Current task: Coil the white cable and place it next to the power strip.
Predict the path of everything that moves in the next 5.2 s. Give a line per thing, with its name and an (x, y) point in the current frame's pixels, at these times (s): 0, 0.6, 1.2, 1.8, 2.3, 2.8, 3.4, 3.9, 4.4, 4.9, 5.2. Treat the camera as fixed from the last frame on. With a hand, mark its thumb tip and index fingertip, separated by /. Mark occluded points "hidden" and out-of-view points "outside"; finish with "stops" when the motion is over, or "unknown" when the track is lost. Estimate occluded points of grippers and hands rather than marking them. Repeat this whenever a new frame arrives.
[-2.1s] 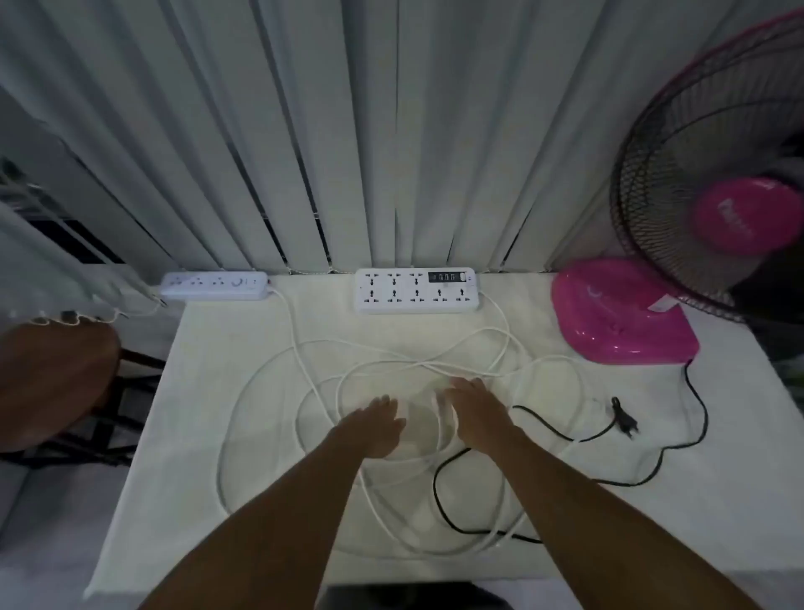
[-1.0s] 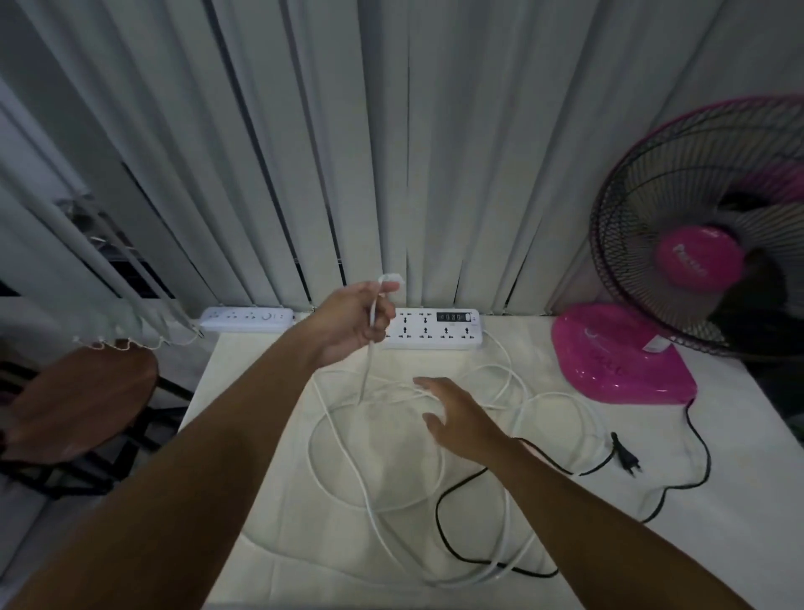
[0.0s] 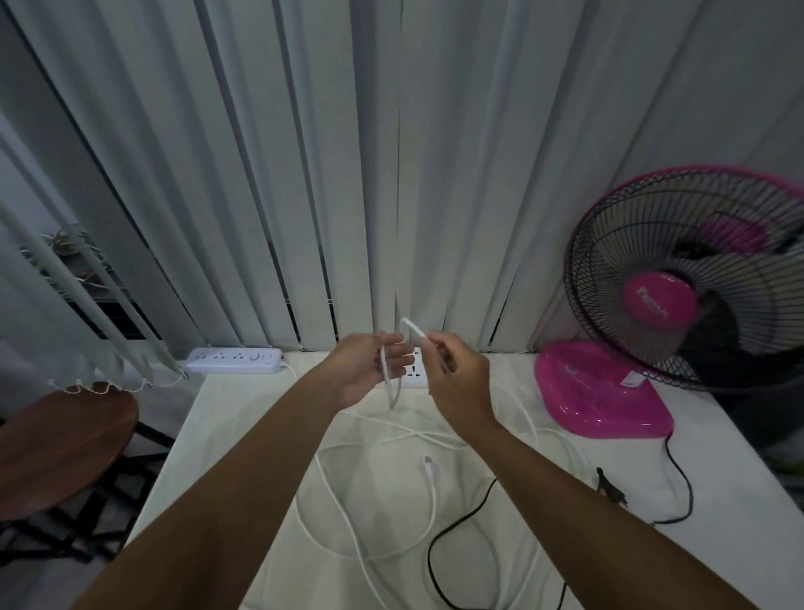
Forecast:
white cable with round plug: (396, 377) (395, 375) (382, 401) (382, 377) (378, 370) (387, 377) (365, 399) (314, 372) (311, 355) (299, 346) (302, 360)
left hand: (390, 340)/(407, 345) (370, 325)/(357, 340) (377, 345)/(379, 358) (375, 341)/(398, 350) (351, 322)/(360, 336) (373, 328)/(376, 346) (368, 363)/(390, 373) (304, 345)/(311, 347) (284, 320)/(280, 318) (295, 315)/(298, 339) (302, 348)/(314, 357)
right hand: (425, 340)/(420, 339) (492, 441)/(473, 420) (472, 403)/(462, 402) (395, 381)/(399, 370) (468, 461)/(459, 453) (468, 428)/(475, 446) (386, 362)/(387, 355) (345, 396)/(342, 384) (382, 417)/(370, 423) (345, 374)/(352, 384) (331, 342)/(330, 337)

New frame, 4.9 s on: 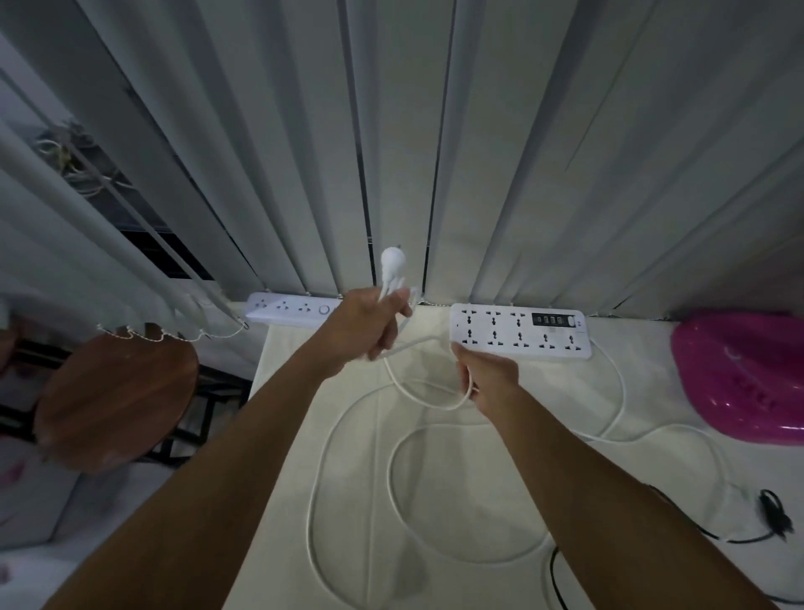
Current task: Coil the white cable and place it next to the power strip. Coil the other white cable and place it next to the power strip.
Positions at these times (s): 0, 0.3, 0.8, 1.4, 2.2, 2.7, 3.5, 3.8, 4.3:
white cable with round plug: (400, 321) (395, 329) (397, 324) (397, 311) (390, 306) (392, 312) (423, 352) stops
white cable with straight plug: (433, 430) (433, 430) (433, 430) (433, 430) (433, 430) (433, 430) (433, 430) (433, 430) (491, 447)
left hand: (404, 287)/(405, 318) (400, 320)/(412, 329) (383, 307)/(414, 302) (378, 305)/(377, 301) (376, 318)/(370, 307) (379, 322)/(378, 306) (462, 424)/(456, 396) (509, 507)/(500, 472) (501, 452)/(517, 458)
right hand: (447, 349)/(459, 364) (431, 308)/(429, 301) (404, 364)/(413, 327) (423, 311)/(413, 304) (383, 343)/(419, 304) (389, 347)/(419, 312) (529, 478)/(512, 436) (585, 518)/(556, 493) (602, 491)/(601, 449)

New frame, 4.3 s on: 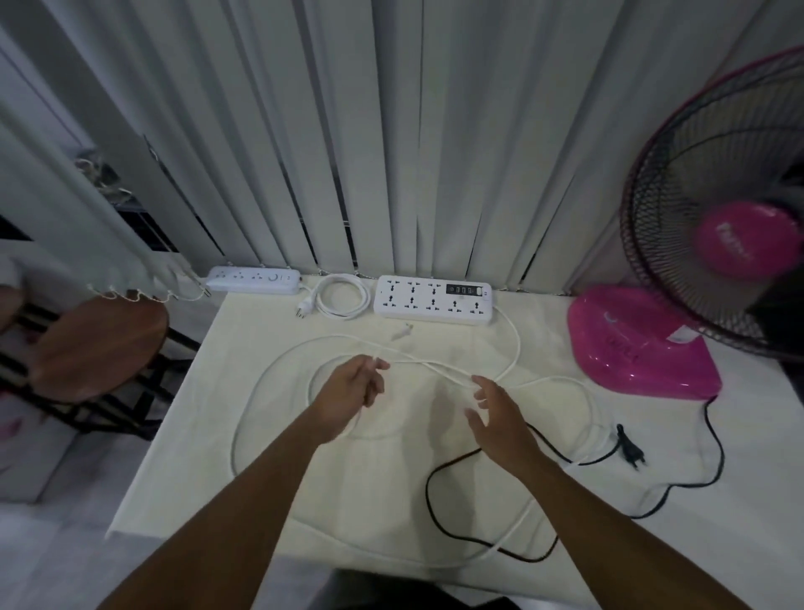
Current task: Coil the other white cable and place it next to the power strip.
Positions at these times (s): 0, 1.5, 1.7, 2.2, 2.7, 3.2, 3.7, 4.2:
white cable with straight plug: (377, 371) (323, 329) (322, 332) (357, 333) (360, 331) (360, 302) (379, 302) (387, 326)
left hand: (371, 363)/(386, 370) (289, 301)/(310, 298) (294, 289)/(311, 286) (298, 264)/(300, 277) (340, 290)/(363, 306) (334, 263)/(362, 271) (337, 258)/(343, 266) (370, 264)/(375, 292)
right hand: (469, 413)/(473, 381) (298, 323)/(304, 317) (304, 356)/(308, 352) (465, 398)/(447, 389) (380, 284)/(391, 297) (362, 339)/(371, 361) (462, 396)/(457, 396) (467, 334)/(472, 343)

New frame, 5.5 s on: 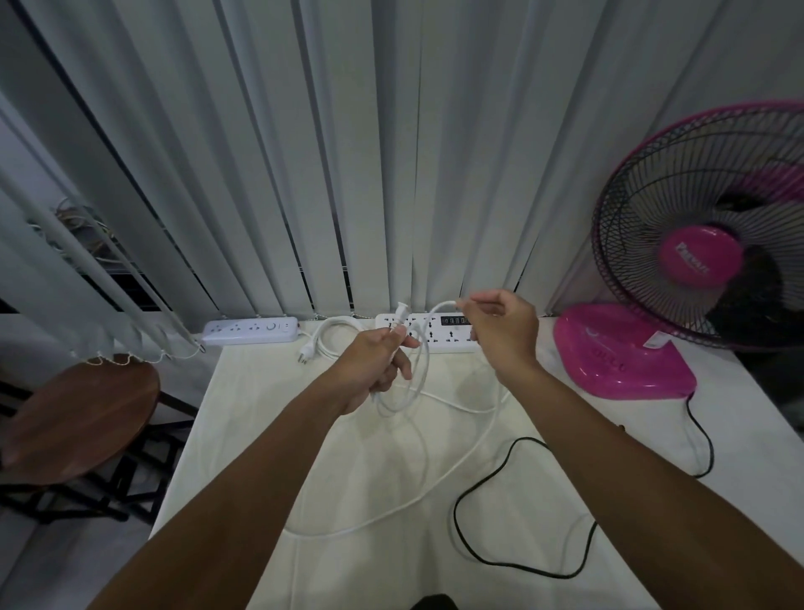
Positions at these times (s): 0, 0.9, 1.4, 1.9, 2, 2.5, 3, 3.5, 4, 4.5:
white cable with straight plug: (404, 365) (409, 325) (394, 306) (382, 351) (383, 355) (384, 344) (385, 335) (405, 305) (417, 306) (396, 352)
left hand: (399, 325)/(411, 347) (397, 290)/(414, 308) (361, 259)/(370, 275) (379, 307)/(374, 337) (380, 312)/(379, 345) (367, 304)/(394, 319) (372, 299)/(394, 312) (369, 265)/(381, 280) (389, 263)/(397, 281) (403, 313)/(406, 341)
right hand: (461, 301)/(472, 300) (419, 373)/(412, 399) (452, 436)/(444, 454) (467, 341)/(455, 348) (454, 313)/(445, 328) (393, 334)/(390, 320) (401, 352)/(405, 374) (457, 395)/(459, 428) (465, 424)/(463, 435) (430, 312)/(429, 310)

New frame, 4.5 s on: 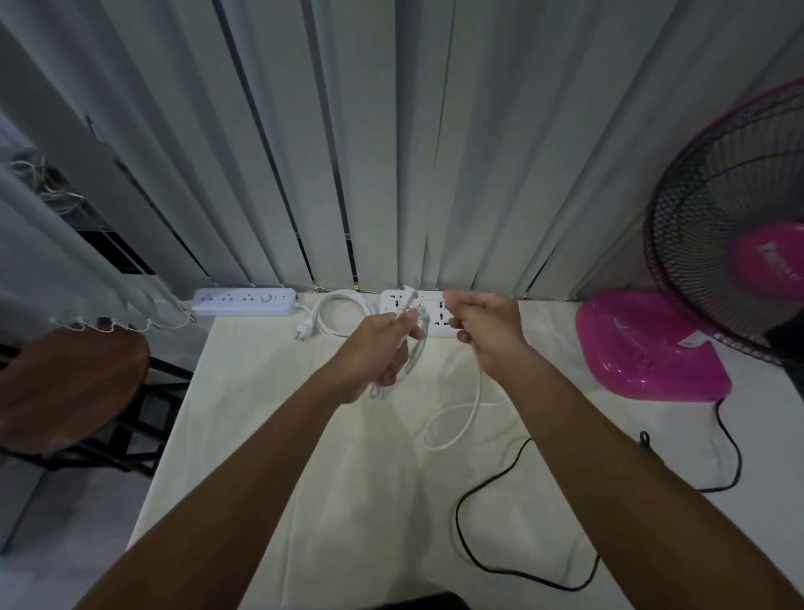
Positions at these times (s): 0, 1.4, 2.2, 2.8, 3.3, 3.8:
white cable with straight plug: (404, 348) (468, 329) (542, 317) (558, 304) (537, 315) (539, 313)
left hand: (415, 306)/(416, 338) (476, 266)/(475, 286) (523, 300)/(534, 306) (513, 311)/(520, 318) (504, 330)/(494, 307) (495, 336)/(493, 308)
right hand: (445, 303)/(444, 299) (520, 397)/(520, 407) (553, 339)/(548, 322) (574, 309)/(573, 300) (565, 327)/(560, 288) (521, 337)/(543, 303)

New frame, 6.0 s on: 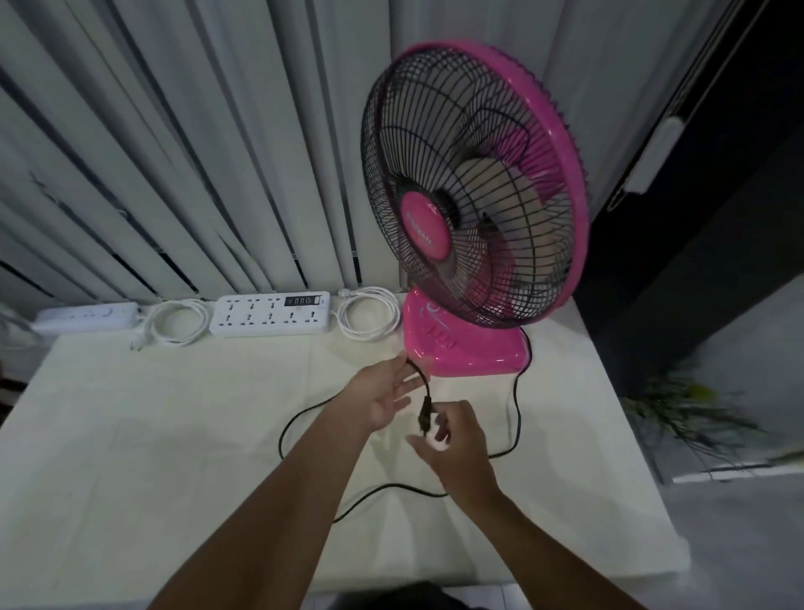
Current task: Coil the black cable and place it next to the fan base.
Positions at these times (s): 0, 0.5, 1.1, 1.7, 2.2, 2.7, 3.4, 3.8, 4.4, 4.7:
black fan cable: (425, 421) (372, 400) (383, 404) (346, 377) (369, 381) (366, 363) (407, 414) (432, 383) (460, 408) (469, 402)
left hand: (406, 354)/(426, 359) (368, 340)/(388, 347) (350, 348)/(367, 358) (322, 322)/(340, 322) (357, 357)/(379, 369) (353, 329)/(373, 326) (407, 390)/(421, 409) (422, 353)/(442, 351) (459, 384)/(477, 409) (466, 365)/(487, 380)
right hand: (409, 441)/(427, 413) (368, 381)/(362, 371) (359, 342)/(376, 369) (349, 394)/(353, 396) (396, 344)/(389, 358) (373, 399)/(382, 406) (431, 390)/(423, 409) (456, 415)/(440, 393) (475, 378)/(478, 382) (493, 380)/(485, 383)

